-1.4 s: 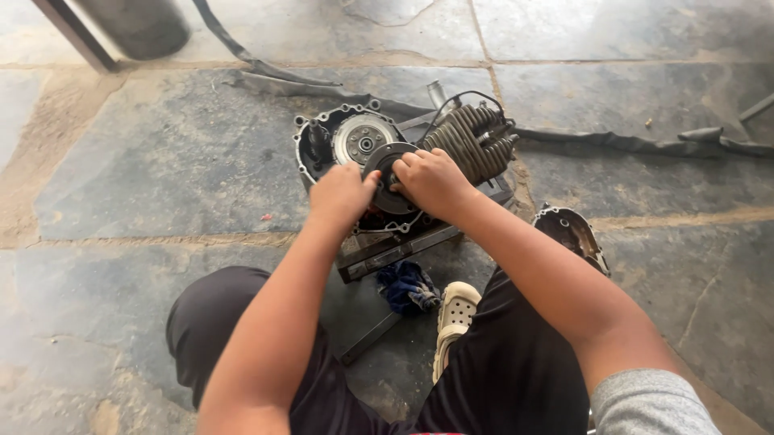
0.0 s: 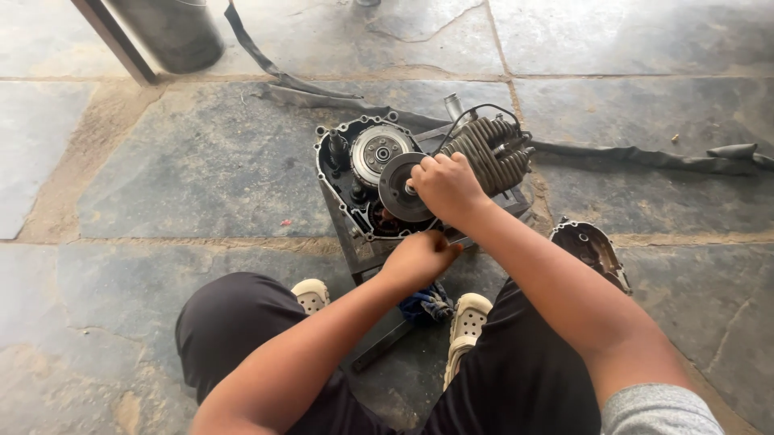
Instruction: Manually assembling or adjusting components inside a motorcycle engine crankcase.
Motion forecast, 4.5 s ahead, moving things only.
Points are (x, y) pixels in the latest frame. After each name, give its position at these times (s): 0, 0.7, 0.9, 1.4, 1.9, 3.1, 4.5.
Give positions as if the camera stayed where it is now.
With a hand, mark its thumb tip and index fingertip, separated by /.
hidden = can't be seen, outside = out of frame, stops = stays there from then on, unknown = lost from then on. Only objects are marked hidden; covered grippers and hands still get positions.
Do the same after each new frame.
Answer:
small orange-handled tool: (457, 245) (452, 268) (444, 317) hidden hidden hidden hidden
left hand: (455, 245)/(438, 259) (451, 280)/(442, 272) (448, 328)/(435, 303) (407, 295)/(398, 277) (414, 300)/(399, 287) (424, 264)/(413, 266) (385, 194)/(375, 204)
right hand: (411, 189)/(421, 183) (398, 188)/(425, 185) (400, 195)/(418, 186) (351, 310)/(359, 275) (327, 295)/(340, 257) (406, 191)/(417, 183) (403, 182)/(422, 189)

